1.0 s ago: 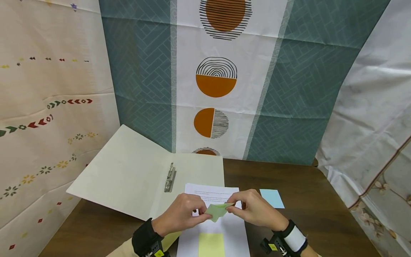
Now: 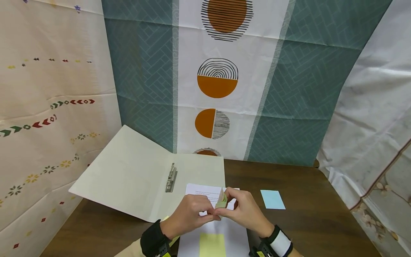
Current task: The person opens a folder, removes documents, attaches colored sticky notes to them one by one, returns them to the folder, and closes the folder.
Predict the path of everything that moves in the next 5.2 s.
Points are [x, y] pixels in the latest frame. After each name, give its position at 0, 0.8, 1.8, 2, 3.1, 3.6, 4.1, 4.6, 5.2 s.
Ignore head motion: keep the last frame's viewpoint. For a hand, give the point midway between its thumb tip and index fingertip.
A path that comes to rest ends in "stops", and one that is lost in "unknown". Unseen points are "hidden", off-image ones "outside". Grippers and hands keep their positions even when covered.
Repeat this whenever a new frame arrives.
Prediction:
green sticky note pad: [220, 202] [214, 199] [214, 197] [212, 195] [194, 204] [180, 225] [163, 244] [160, 250] [160, 252]
green sticky note: [223, 200] [225, 198] [232, 196] [234, 194] [242, 193] stops
left hand: [215, 220] [208, 216] [207, 210] [203, 205] [181, 212] [168, 227] [152, 245] [147, 253] [147, 251]
right hand: [218, 209] [227, 200] [225, 199] [231, 200] [240, 197] stops

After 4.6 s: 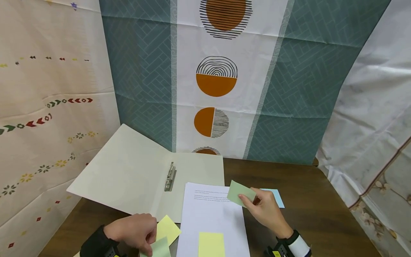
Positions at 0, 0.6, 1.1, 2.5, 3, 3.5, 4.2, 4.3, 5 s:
green sticky note: [240, 193] [240, 194] [240, 192] [234, 195] [234, 194] [220, 198] [218, 203] [218, 203] [212, 209]
left hand: [146, 253] [145, 251] [160, 232] [190, 205] [196, 203] [206, 201] [206, 205] [206, 205] [197, 204]
right hand: [238, 198] [239, 199] [240, 199] [241, 196] [240, 194] [229, 198] [227, 203] [227, 203] [222, 208]

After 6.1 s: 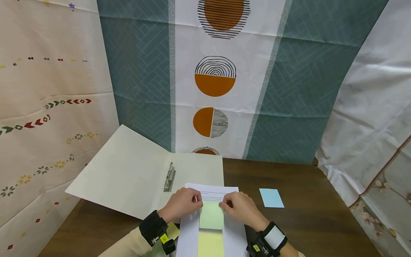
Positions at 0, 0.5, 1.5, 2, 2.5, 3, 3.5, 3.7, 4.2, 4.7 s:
left hand: [198, 207] [199, 210] [198, 209] [197, 210] [210, 220] [194, 224] [184, 223] stops
right hand: [221, 209] [219, 213] [218, 211] [213, 221] [226, 219] [227, 220] [228, 203] [231, 201] [228, 206] [227, 205]

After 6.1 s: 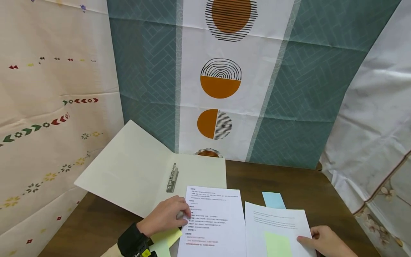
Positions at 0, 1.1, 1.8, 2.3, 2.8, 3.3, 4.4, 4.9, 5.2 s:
printed sheet with yellow note: [278, 236] [288, 228] stops
blue sticky note pad: [274, 201] [272, 200] [276, 199] [278, 192] [284, 177] [280, 177] [230, 197] [223, 192] [221, 191]
left hand: [185, 222] [186, 223] [186, 223] [185, 224] [185, 223] [187, 221] [217, 193] [210, 192] [207, 192]
right hand: [301, 241] [268, 193] [273, 195] [275, 187] [283, 174] [280, 173] [228, 192] stops

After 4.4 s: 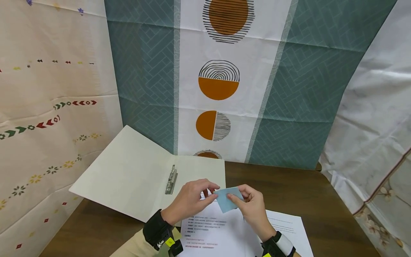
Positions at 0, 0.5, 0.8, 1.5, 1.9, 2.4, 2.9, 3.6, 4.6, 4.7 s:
blue sticky note pad: [229, 199] [222, 193] [220, 193] [216, 192] [210, 186] [220, 196] [217, 197] [212, 181] [221, 192] [221, 192]
left hand: [216, 194] [208, 193] [206, 194] [204, 200] [201, 196] [208, 208] [206, 206] [201, 192] [213, 204] [212, 204]
right hand: [227, 194] [227, 193] [227, 195] [227, 190] [227, 188] [217, 192] [225, 190] [226, 188] [222, 192] [223, 192]

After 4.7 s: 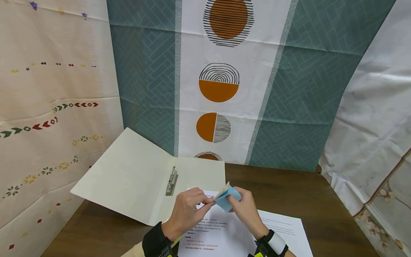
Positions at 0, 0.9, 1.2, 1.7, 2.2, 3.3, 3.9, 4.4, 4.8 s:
blue sticky note pad: [221, 193] [210, 191] [208, 191] [206, 191] [189, 183] [163, 213] [158, 249] stops
blue sticky note: [228, 198] [227, 196] [227, 196] [227, 197] [237, 197] [239, 199] [237, 202] [239, 202] [241, 196]
left hand: [213, 204] [200, 198] [199, 197] [195, 196] [179, 191] [150, 216] [148, 246] [153, 239] [156, 231]
right hand: [223, 194] [222, 198] [225, 200] [225, 199] [236, 199] [237, 201] [236, 203] [237, 204] [241, 201]

